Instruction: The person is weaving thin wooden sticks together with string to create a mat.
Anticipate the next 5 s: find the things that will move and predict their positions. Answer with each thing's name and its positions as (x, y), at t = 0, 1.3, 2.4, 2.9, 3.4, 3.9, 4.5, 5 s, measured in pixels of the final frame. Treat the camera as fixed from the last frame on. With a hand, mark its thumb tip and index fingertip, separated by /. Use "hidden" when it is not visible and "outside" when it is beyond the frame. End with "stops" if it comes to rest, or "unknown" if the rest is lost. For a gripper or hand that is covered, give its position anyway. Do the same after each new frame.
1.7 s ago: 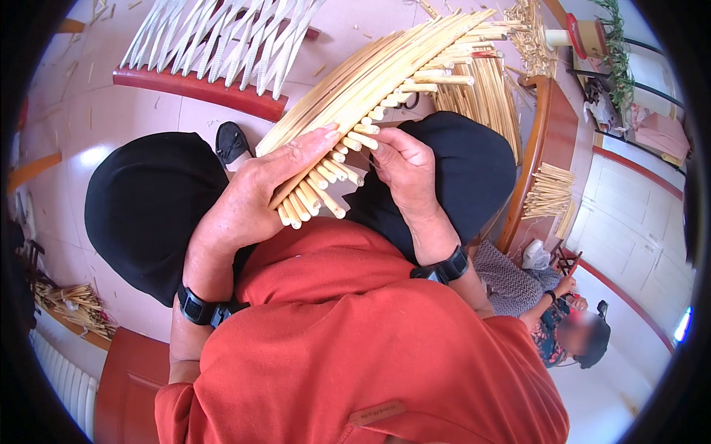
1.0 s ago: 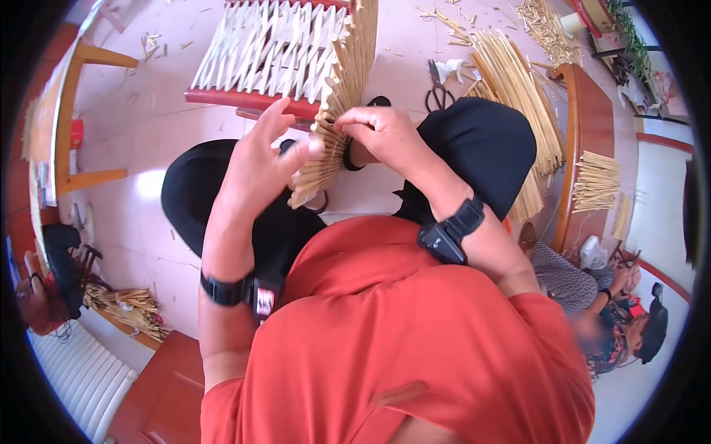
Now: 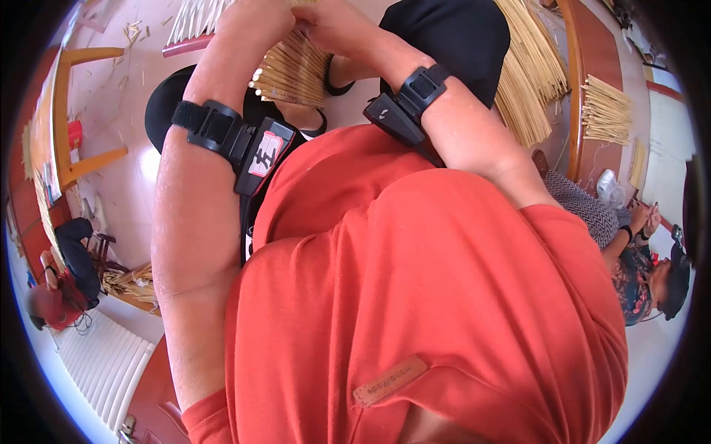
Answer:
woven wooden stick mat: (294, 61) (304, 17) hidden (220, 6) (220, 13) stops
thin white string: hidden (303, 30) hidden (339, 63) (301, 92) (240, 118) (136, 33) (190, 92)
left hand: (277, 22)/(267, 24) (268, 27)/(272, 28) (67, 82)/(65, 87) (164, 84)/(172, 60) (256, 118)/(262, 110) (226, 154)/(229, 154) (93, 68)/(104, 64) (198, 147)/(198, 149)
right hand: (298, 25)/(287, 13) (346, 33)/(347, 38) outside (379, 12)/(373, 16) (339, 90)/(335, 95) (240, 78)/(250, 79) outside outside

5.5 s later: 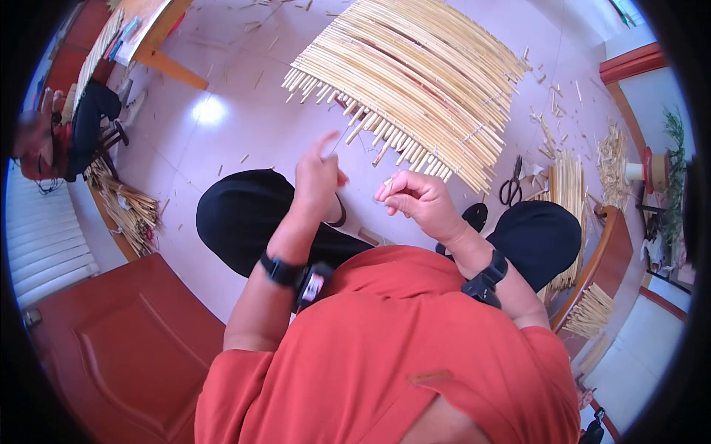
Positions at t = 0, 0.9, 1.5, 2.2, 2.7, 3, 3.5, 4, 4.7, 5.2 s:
woven wooden stick mat: (411, 80) (411, 80) (407, 75) (390, 65) (390, 66) (394, 69) (409, 70) (411, 71) (406, 77) (440, 47)
blue-handled scissors: (114, 48) (114, 48) (114, 48) (114, 48) (114, 48) (114, 48) (114, 48) (114, 48) (120, 91) (222, 129)
left hand: (337, 167)/(341, 142) (221, 84)/(217, 81) (115, 92)/(100, 81) (121, 78)/(109, 73) (126, 62)/(108, 70) (125, 66)/(109, 72) (121, 73)/(107, 79) (123, 73)/(106, 80) (116, 96)/(108, 90) (176, 77)/(187, 71)
right hand: (386, 204)/(385, 203) (435, 221)/(436, 223) (479, 184)/(471, 176) (480, 163)/(461, 157) (471, 154)/(453, 152) (470, 158)/(454, 156) (471, 162)/(456, 157) (473, 162)/(457, 157) (473, 163)/(458, 160) (490, 173)/(474, 164)

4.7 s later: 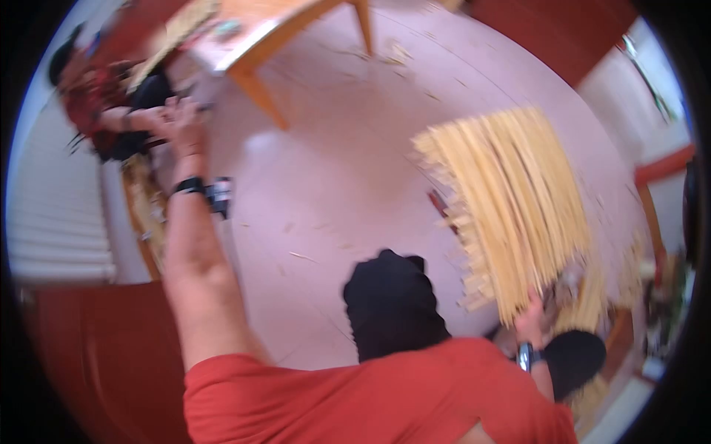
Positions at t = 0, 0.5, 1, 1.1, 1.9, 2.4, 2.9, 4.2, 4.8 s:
woven wooden stick mat: (505, 205) (546, 194) (610, 269) (635, 318) (635, 339) (546, 224) (515, 225) (517, 234) (517, 234)
blue-handled scissors: (196, 102) (339, 218) (571, 303) (595, 349) (593, 368) (444, 325) (455, 324) (447, 315) (494, 340)
left hand: (198, 113)/(189, 101) (356, 177)/(364, 171) (640, 340)/(639, 328) unknown
right hand: (534, 285)/(522, 280) (548, 299)/(538, 290) (568, 355)/(559, 348) (568, 362)/(559, 355) (563, 376)/(550, 369) (545, 299)/(534, 293) (489, 282)/(486, 273) (480, 345)/(473, 321) (490, 356)/(482, 340)

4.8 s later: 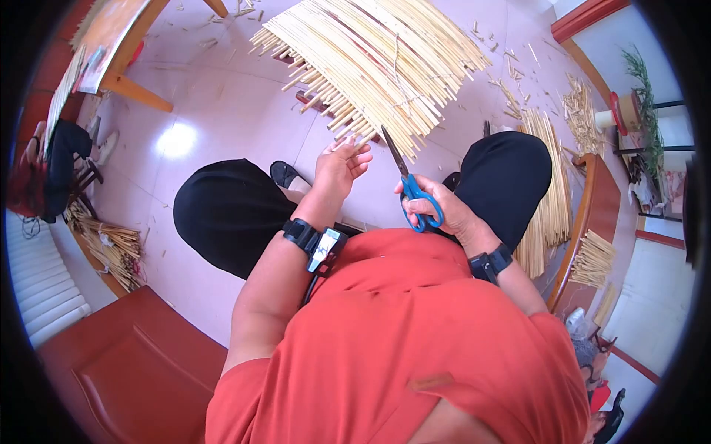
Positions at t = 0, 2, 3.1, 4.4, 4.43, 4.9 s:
woven wooden stick mat: (369, 61) hidden (391, 81) (367, 64) (362, 65) (344, 81)
blue-handled scissors: (408, 183) (386, 170) (386, 180) (406, 205) (404, 203) (376, 181)
right hand: (410, 203)/(399, 192) (377, 175)/(379, 181) (380, 192)/(380, 188) (397, 220)/(393, 201) (394, 221)/(391, 202) (373, 195)/(370, 195)

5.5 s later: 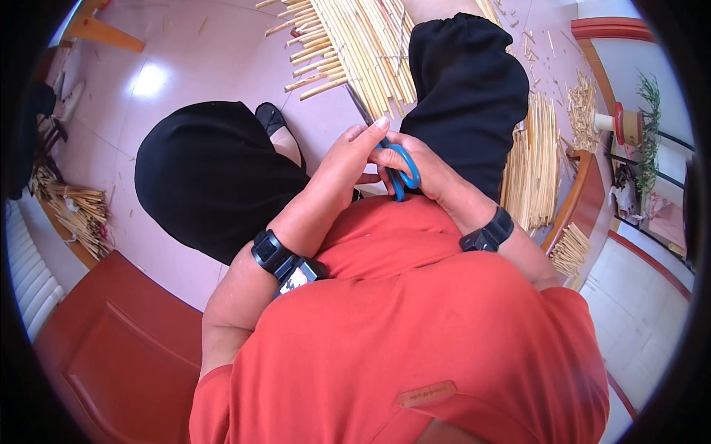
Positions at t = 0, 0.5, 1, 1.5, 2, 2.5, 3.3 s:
left hand: (379, 117)/(387, 139) (379, 117)/(379, 121) (380, 122)/(380, 125) (382, 117)/(379, 130) (379, 112)/(378, 124) (381, 121)/(384, 130) (377, 106)/(366, 122)

